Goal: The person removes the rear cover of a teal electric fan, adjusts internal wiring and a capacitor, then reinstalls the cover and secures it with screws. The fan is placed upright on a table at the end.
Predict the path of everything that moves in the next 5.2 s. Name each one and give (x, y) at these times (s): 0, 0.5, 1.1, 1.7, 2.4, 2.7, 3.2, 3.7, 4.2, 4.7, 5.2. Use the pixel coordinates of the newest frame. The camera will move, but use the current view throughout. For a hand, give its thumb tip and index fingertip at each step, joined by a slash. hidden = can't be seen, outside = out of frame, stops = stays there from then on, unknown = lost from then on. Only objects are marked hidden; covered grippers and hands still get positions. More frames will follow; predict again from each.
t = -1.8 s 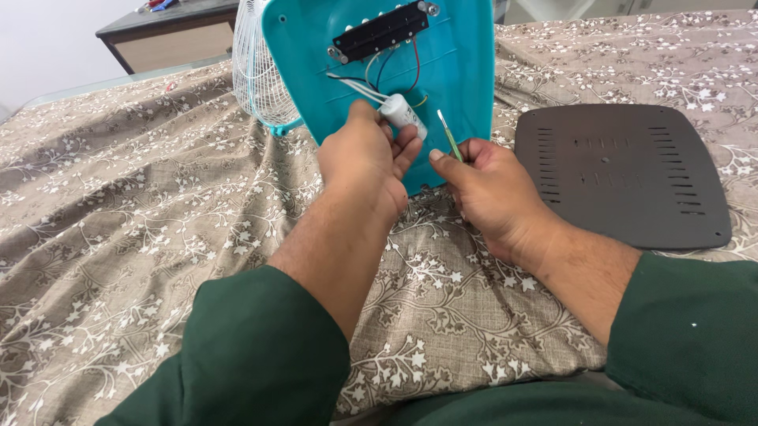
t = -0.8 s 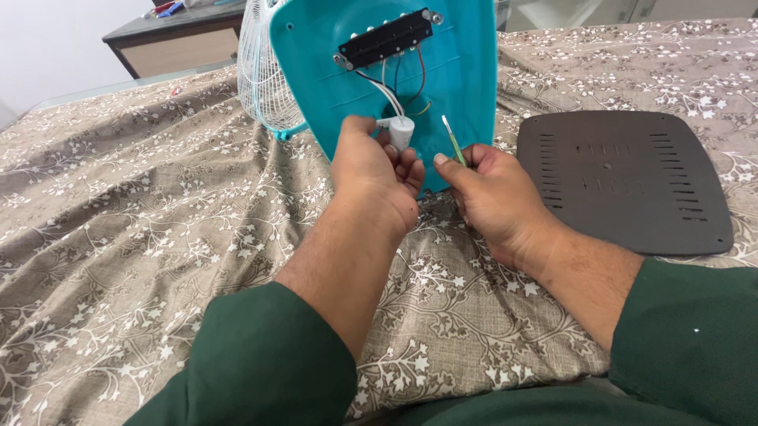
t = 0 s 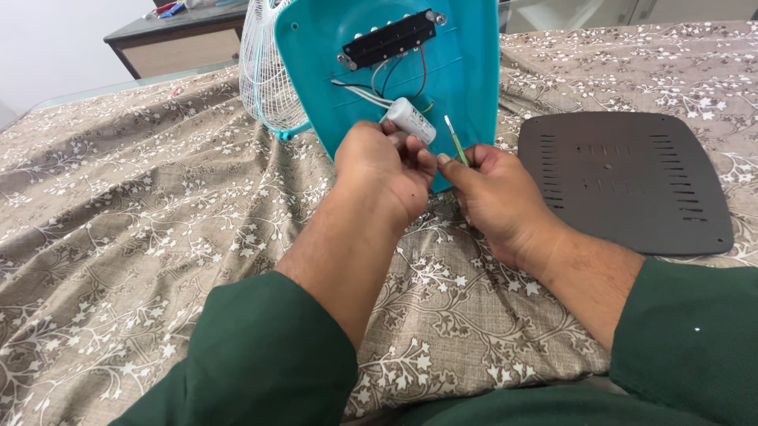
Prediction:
white cylindrical capacitor: (411, 121) (404, 131) (409, 130) (423, 159) (441, 165) (459, 148) (433, 100) (413, 101) (402, 124) stops
green screwdriver: (461, 151) (461, 151) (460, 151) (465, 143) (470, 146) (474, 157) (458, 107) (438, 103) (427, 136) (426, 128) (420, 129)
small metal screw: hidden hidden hidden hidden hidden (412, 154) (398, 141) (387, 130) hidden hidden hidden
left hand: (385, 129)/(390, 124) (381, 119)/(401, 126) (382, 128)/(387, 137) (402, 153)/(407, 172) (392, 173)/(405, 194) (407, 170)/(419, 178) (390, 126)/(407, 134) (392, 141)/(413, 149) (393, 145)/(415, 152) (392, 144)/(406, 150) (388, 144)/(394, 143)
right hand: (441, 157)/(450, 172) (439, 158)/(450, 171) (441, 156)/(445, 168) (454, 139)/(444, 156) (451, 157)/(443, 151) (443, 169)/(460, 124) (430, 127)/(441, 97) (415, 119)/(423, 95) (407, 143)/(452, 102) (400, 142)/(398, 142) (394, 129)/(385, 149)

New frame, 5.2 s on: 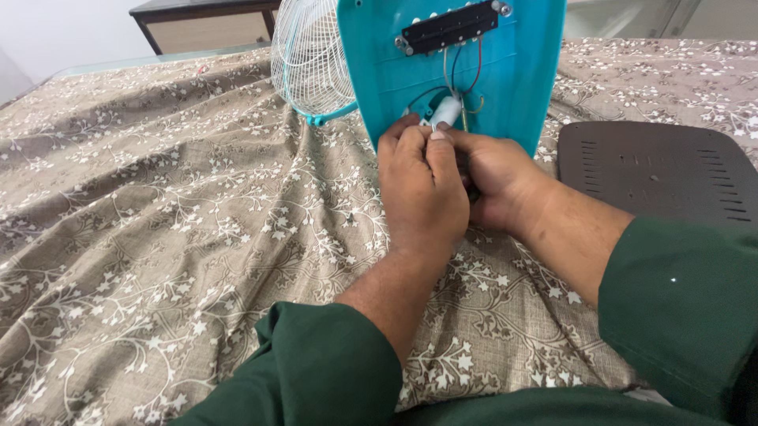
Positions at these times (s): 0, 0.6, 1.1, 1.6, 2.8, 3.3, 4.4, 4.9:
green screwdriver: (464, 123) (471, 123) (472, 119) (469, 119) (474, 121) (485, 159) (480, 138) (478, 136)
left hand: (436, 135)/(439, 135) (438, 125)/(440, 124) (442, 125)/(439, 120) (440, 117)/(445, 140) (433, 117)/(400, 109) (436, 120)/(425, 116) stops
right hand: (437, 120)/(425, 141) (436, 137)/(417, 138) (445, 125)/(432, 126) (439, 124)/(428, 125) (447, 117)/(438, 125) (467, 124)/(459, 138) (488, 130)/(484, 155) (483, 129)/(476, 149)

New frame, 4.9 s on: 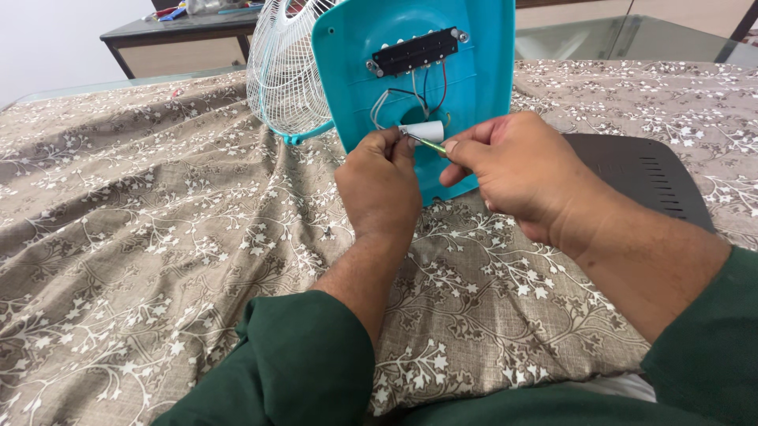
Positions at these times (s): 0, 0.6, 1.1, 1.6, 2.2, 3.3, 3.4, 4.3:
green screwdriver: (442, 150) (451, 153) (444, 165) (437, 165) (437, 170) (443, 170) (445, 171) (439, 170)
left hand: (407, 138)/(397, 133) (407, 136)/(399, 135) (404, 133)/(398, 137) (401, 137)/(394, 137) (404, 137)/(396, 139) (405, 147)/(360, 139) stops
right hand: (445, 144)/(441, 162) (440, 158)/(447, 146) (436, 144)/(433, 157) (427, 150)/(422, 157) (420, 153)/(416, 156) (426, 143)/(422, 156) (427, 145)/(422, 155) (418, 142)/(422, 157)

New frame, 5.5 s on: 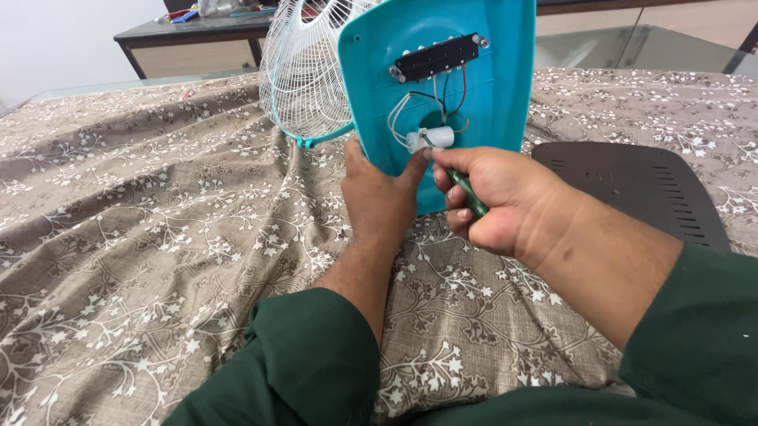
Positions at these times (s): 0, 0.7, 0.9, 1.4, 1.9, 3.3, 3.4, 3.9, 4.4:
green screwdriver: (458, 180) (448, 174) (456, 180) (442, 157) (449, 141) (450, 163) (448, 164) (445, 149) (444, 153)
right hand: (436, 152)/(439, 162) (437, 145)/(434, 166) (440, 164)/(447, 172) (441, 149)/(436, 157) (458, 148)/(467, 143) (441, 145)/(441, 159) (443, 145)/(441, 159) (449, 157)/(461, 158) (448, 145)/(448, 165)

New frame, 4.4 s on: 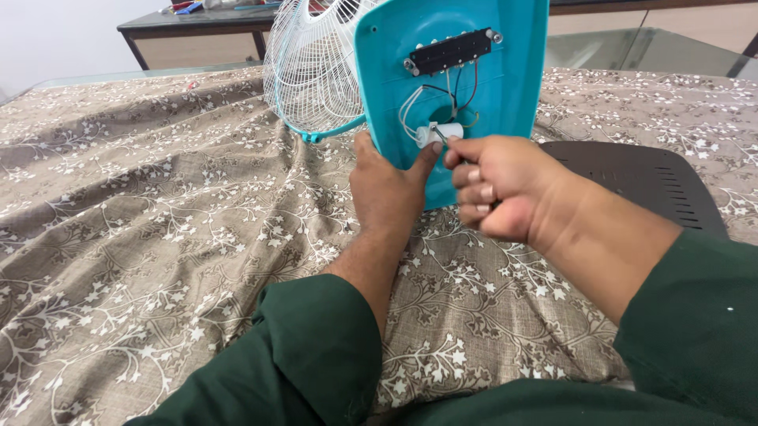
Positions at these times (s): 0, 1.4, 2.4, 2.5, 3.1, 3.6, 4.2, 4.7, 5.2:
white cylindrical capacitor: (441, 135) (441, 131) (441, 134) (439, 134) (437, 130) (438, 131) (436, 136) (431, 151) (431, 150)
green screwdriver: (451, 148) (472, 169) (459, 132) (457, 133) (453, 159) (450, 140) (456, 160) (547, 189) (523, 209)
left hand: (438, 145)/(384, 143) (437, 143)/(384, 134) (442, 147)/(386, 140) (441, 147)/(384, 136) (433, 146)/(377, 135) (439, 145)/(381, 136) (437, 150)/(381, 135) (447, 159)/(349, 110) (430, 153)/(340, 81)
right hand: (455, 140)/(455, 160) (464, 143)/(457, 162) (473, 139)/(473, 132) (470, 144)/(471, 136) (447, 140)/(441, 154) (454, 145)/(467, 157) (447, 147)/(448, 159) (522, 162)/(519, 182) (499, 191)/(497, 208)

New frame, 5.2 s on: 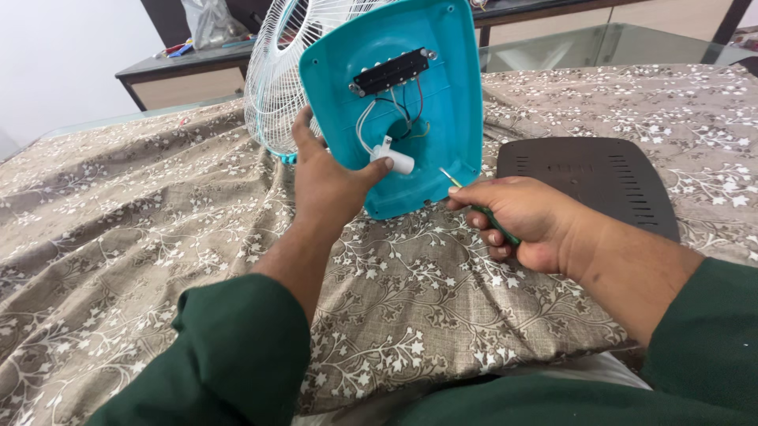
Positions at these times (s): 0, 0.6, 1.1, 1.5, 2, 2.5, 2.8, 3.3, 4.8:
white cylindrical capacitor: (393, 161) (399, 138) (397, 137) (397, 136) (398, 136) (400, 135) (402, 138) (402, 146) (384, 151)
green screwdriver: (480, 208) (432, 173) (423, 153) (408, 145) (411, 145) (409, 142) (413, 146) (438, 158) (696, 176)
black vented base cover: (585, 187) (585, 187) (585, 187) (585, 187) (585, 187) (585, 187) (585, 187) (585, 187) (584, 105)
left hand: (391, 163)/(303, 106) (400, 156)/(354, 136) (399, 153)/(353, 140) (400, 152)/(353, 139) (401, 151)/(352, 140) (404, 151)/(352, 135) (404, 152)/(352, 134) (406, 159)/(343, 131) (522, 149)/(514, 158)
right hand: (456, 193)/(457, 209) (422, 186)/(418, 154) (413, 155)/(408, 140) (405, 147)/(405, 135) (420, 152)/(418, 143) (416, 145)/(425, 147) (423, 145)/(413, 162) (438, 142)/(423, 164) (660, 99)/(675, 79)

